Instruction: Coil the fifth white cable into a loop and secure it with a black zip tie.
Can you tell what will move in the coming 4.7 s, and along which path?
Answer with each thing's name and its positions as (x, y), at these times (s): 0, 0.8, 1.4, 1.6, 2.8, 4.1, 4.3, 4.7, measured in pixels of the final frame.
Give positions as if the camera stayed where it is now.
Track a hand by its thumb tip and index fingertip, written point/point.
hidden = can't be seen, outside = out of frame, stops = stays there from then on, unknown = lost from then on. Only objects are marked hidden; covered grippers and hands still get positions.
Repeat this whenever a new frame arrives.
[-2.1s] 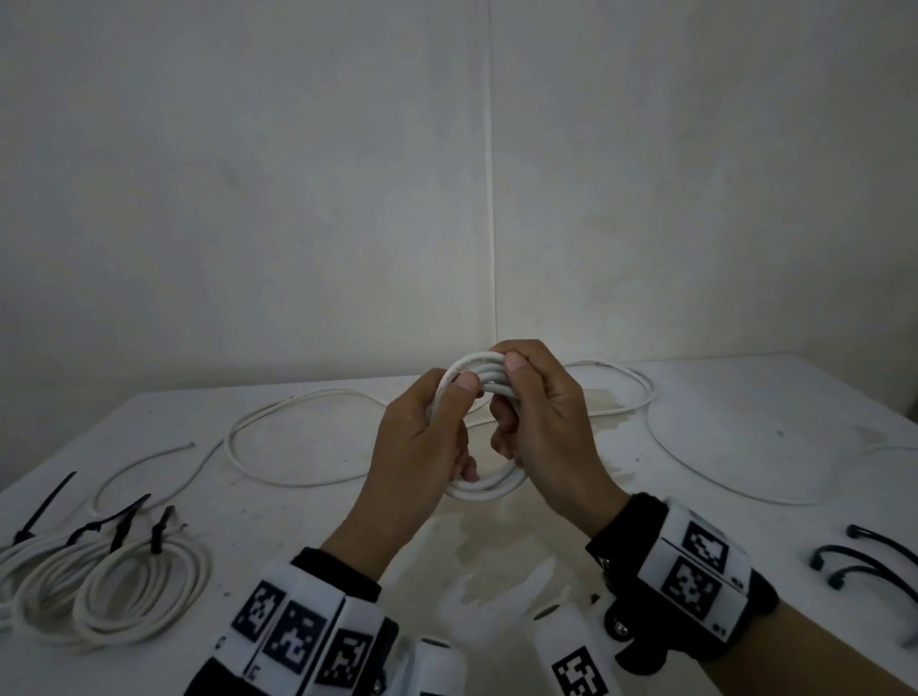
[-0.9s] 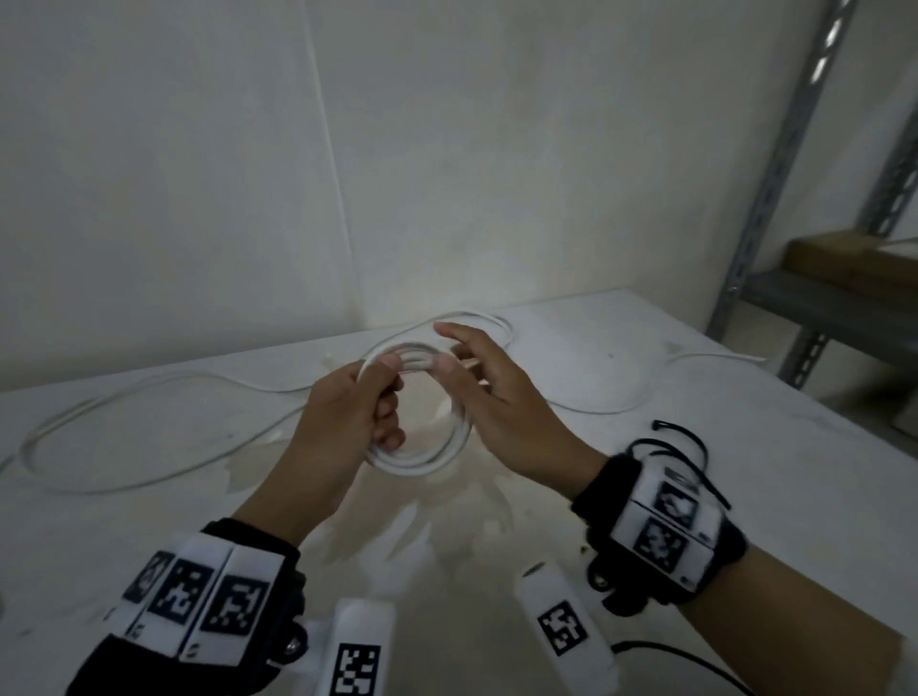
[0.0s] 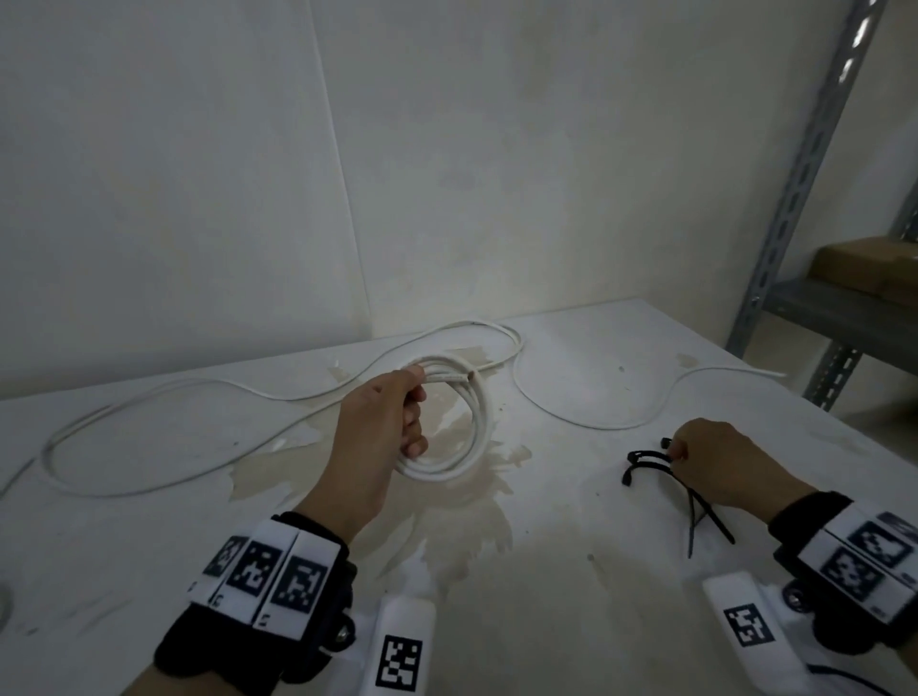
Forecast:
coiled white cable: (438, 418) (347, 412) (333, 417) (335, 422) (336, 431) (315, 441) stops
black zip tie: (677, 478) (361, 436) (310, 416) (309, 418) (235, 397) (215, 393) (205, 388) (204, 388)
left hand: (417, 369)/(421, 399) (327, 364)/(333, 399) (292, 369)/(318, 408) (299, 371)/(318, 417) (290, 365)/(319, 366) (279, 365)/(313, 373) stops
right hand: (680, 459)/(679, 459) (379, 410)/(389, 399) (363, 406)/(385, 385) (363, 404)/(386, 385) (314, 406)/(298, 416) (306, 392)/(310, 419) (298, 388)/(302, 414) (288, 391)/(291, 407)

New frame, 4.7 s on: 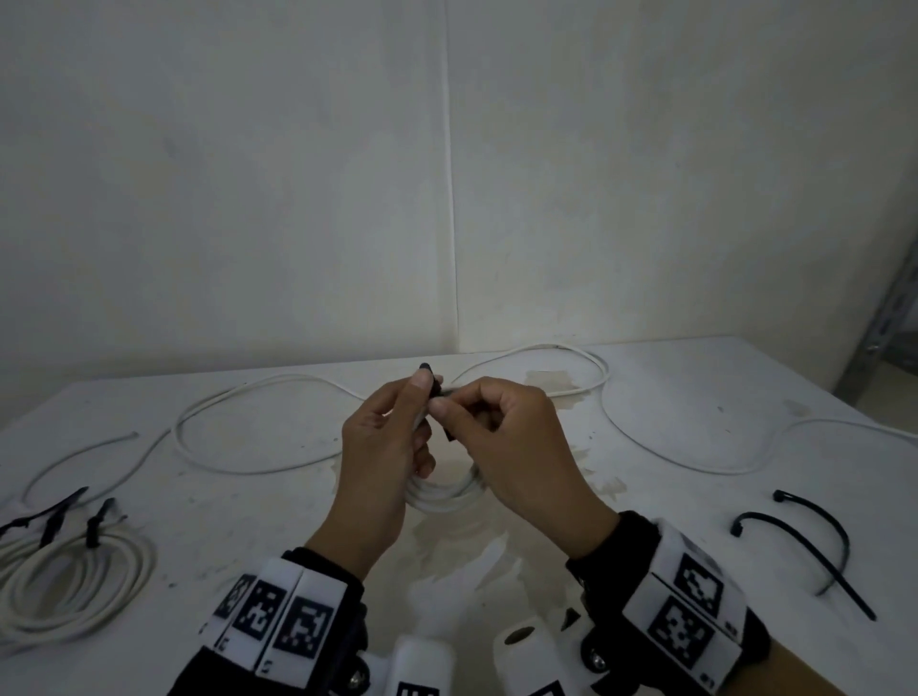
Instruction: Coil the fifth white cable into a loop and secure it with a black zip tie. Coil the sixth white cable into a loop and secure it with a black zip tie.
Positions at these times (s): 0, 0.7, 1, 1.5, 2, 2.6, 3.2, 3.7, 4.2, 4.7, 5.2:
coiled white cable: (445, 449) (444, 446) (449, 458) (452, 467) (464, 463) (421, 451) (347, 465) (276, 499) (220, 543) (118, 577) (114, 572)
black zip tie: (435, 392) (441, 378) (441, 390) (457, 361) (465, 332) (403, 342) (348, 361) (285, 390) (222, 448) (123, 503) (134, 509)
left hand: (420, 370)/(448, 386) (433, 368)/(452, 377) (431, 379)/(450, 387) (444, 394)/(455, 400) (458, 380)/(464, 407) (399, 367)/(417, 394) (326, 429)/(335, 407) (244, 455)/(257, 447) (188, 502)/(200, 502) (103, 544)/(53, 585) (113, 497)/(98, 501)
right hand: (430, 398)/(433, 413) (440, 392)/(440, 411) (461, 348)/(449, 359) (449, 320)/(450, 341) (450, 316)/(469, 345) (434, 366)/(413, 394) (378, 399)/(368, 432) (308, 427)/(291, 467) (210, 476)/(247, 436) (260, 461)/(289, 444) (330, 460)/(350, 430)

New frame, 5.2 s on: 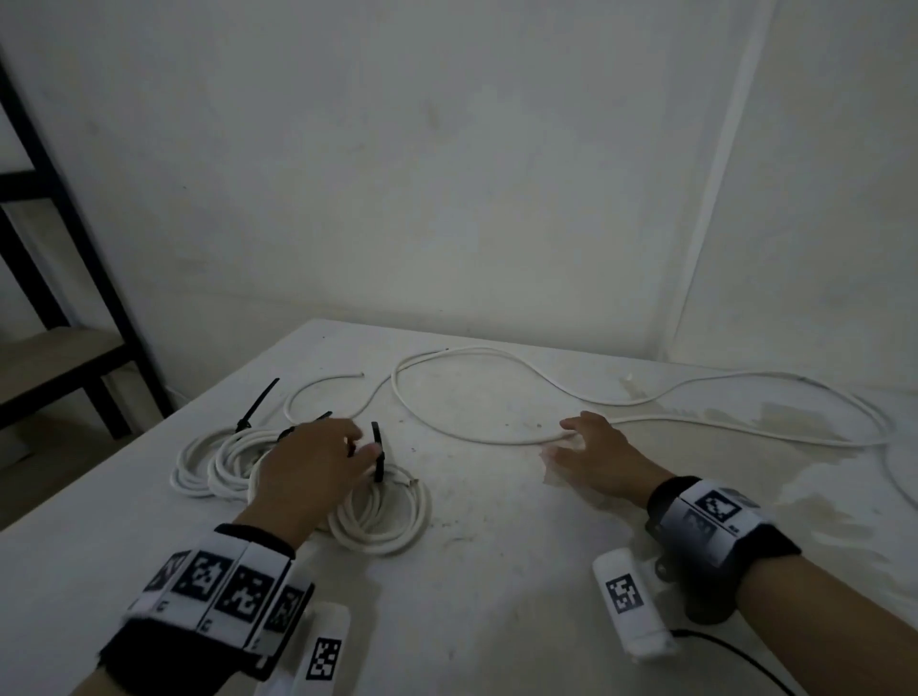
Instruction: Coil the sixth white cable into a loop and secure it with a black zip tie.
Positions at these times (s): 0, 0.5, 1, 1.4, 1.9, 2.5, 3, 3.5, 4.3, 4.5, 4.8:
long white cable: (703, 422) (704, 448) (672, 385) (720, 374) (721, 375) (642, 442) (624, 454) (606, 447) (605, 441) (616, 448) (604, 440)
left hand: (378, 433)/(361, 432) (509, 456)/(521, 404) (499, 381)/(484, 397) (523, 357)/(528, 384) (514, 328)/(542, 344) (594, 358)/(617, 357) (675, 367)/(709, 435) (669, 366)/(695, 414) (680, 386)/(698, 428) (684, 394)/(697, 422) (683, 396)/(691, 419)
right hand: (543, 448)/(558, 421) (530, 457)/(529, 457) (710, 370)/(714, 380) (788, 385)/(768, 377) (789, 388)/(777, 392) (717, 460)/(705, 454) (702, 362)/(680, 378) (681, 361)/(677, 388) (693, 377)/(687, 440) (699, 372)/(709, 439) (697, 371)/(679, 425)

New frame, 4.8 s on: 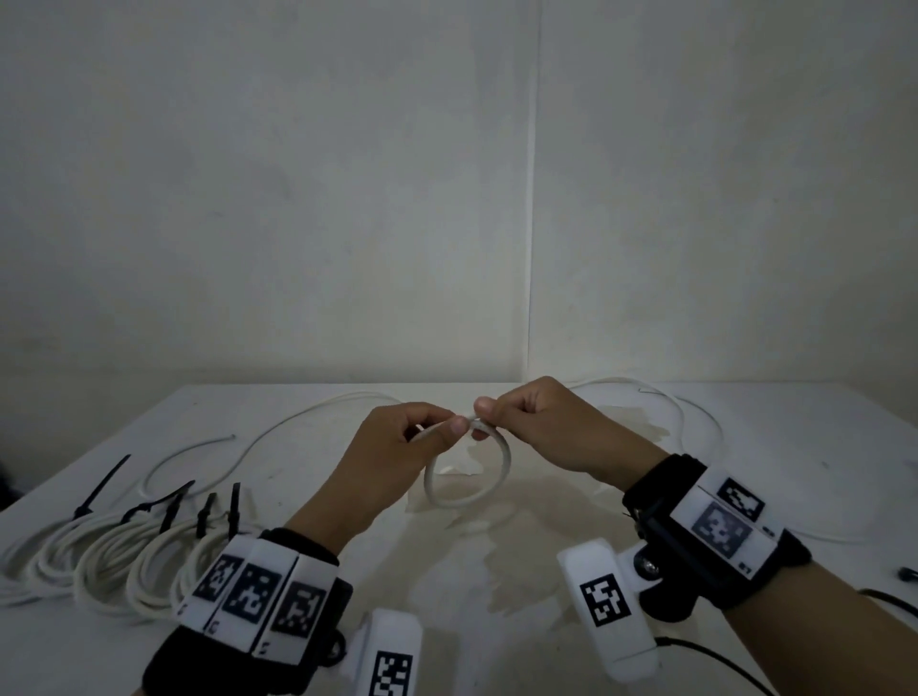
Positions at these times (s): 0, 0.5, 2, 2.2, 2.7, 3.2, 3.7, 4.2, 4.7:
long white cable: (468, 461) (478, 468) (461, 462) (463, 458) (477, 472) (476, 458) (428, 416) (359, 402) (381, 411)
left hand: (465, 413)/(470, 432) (417, 431)/(439, 453) (446, 438)/(431, 448) (449, 421)/(450, 442) (455, 435)/(451, 472) (446, 419)/(458, 452) (388, 385)/(386, 416) (310, 375)/(309, 403) (345, 377)/(354, 415)
right hand: (469, 391)/(466, 438) (475, 397)/(488, 452) (481, 401)/(498, 459) (484, 395)/(495, 449) (485, 397)/(498, 452) (493, 392)/(506, 445) (535, 400)/(533, 401) (538, 407)/(541, 412) (456, 459)/(440, 477)

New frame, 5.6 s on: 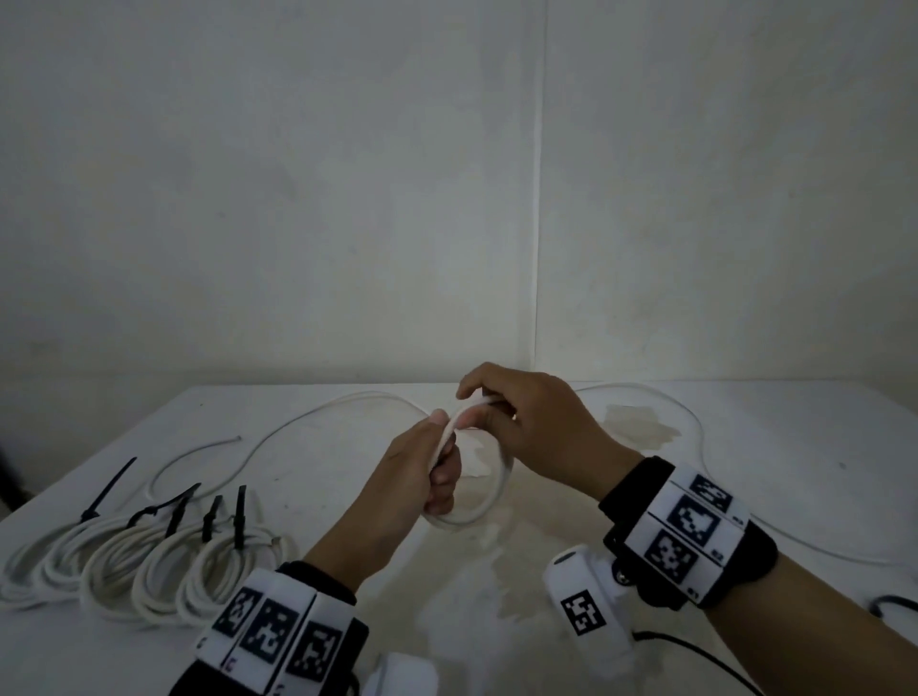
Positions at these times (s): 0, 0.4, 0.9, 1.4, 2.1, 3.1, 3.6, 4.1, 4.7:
long white cable: (468, 462) (462, 463) (475, 461) (400, 419) (383, 412) (491, 490) (491, 468) (474, 438) (510, 486)
left hand: (441, 405)/(443, 456) (444, 403)/(431, 442) (454, 397)/(449, 449) (349, 369)/(357, 406) (340, 365)/(358, 412) (464, 410)/(475, 472) (467, 399)/(453, 445) (425, 379)/(429, 428) (479, 392)/(477, 454)
right hand: (455, 411)/(456, 397) (457, 397)/(444, 419) (465, 386)/(459, 415) (530, 406)/(506, 393) (437, 492)/(447, 498) (494, 411)/(500, 413) (507, 388)/(483, 410) (506, 387)/(475, 404) (492, 405)/(486, 430)

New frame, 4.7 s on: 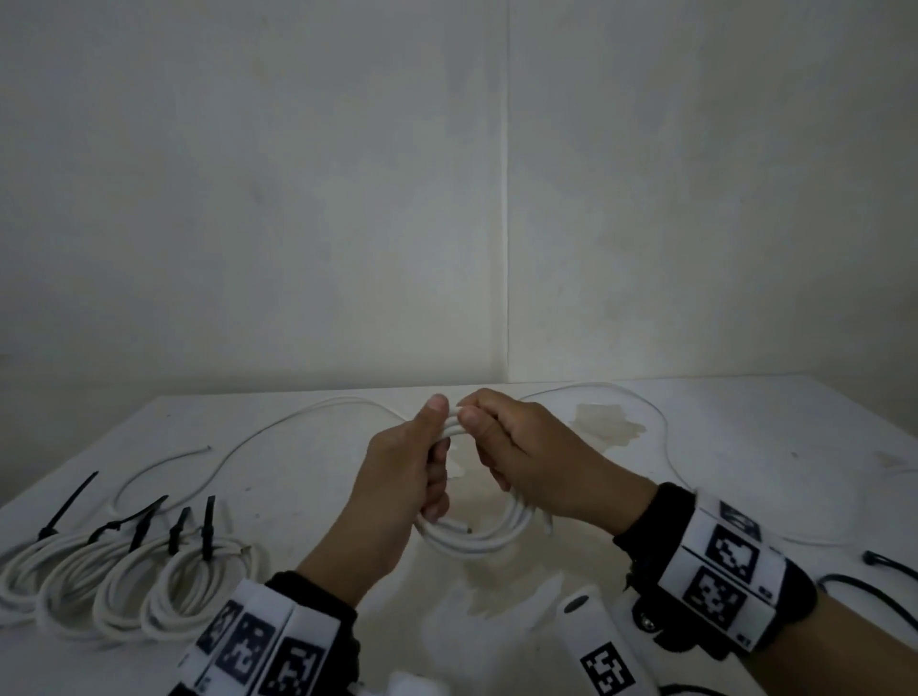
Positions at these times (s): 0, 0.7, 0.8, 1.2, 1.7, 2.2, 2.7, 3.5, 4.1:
long white cable: (473, 484) (464, 469) (460, 469) (464, 464) (474, 474) (456, 479) (479, 483) (501, 435) (490, 417)
left hand: (444, 394)/(441, 453) (415, 389)/(420, 446) (412, 389)/(415, 445) (411, 390)/(418, 448) (420, 398)/(432, 460) (405, 406)/(420, 462) (420, 429)/(444, 479) (477, 385)/(476, 426) (470, 373)/(470, 411)
right hand: (455, 406)/(450, 430) (489, 412)/(474, 454) (468, 441)/(461, 452) (481, 433)/(463, 452) (471, 415)/(463, 446) (479, 455)/(464, 462) (501, 389)/(476, 457) (518, 371)/(508, 418) (532, 379)/(496, 396)

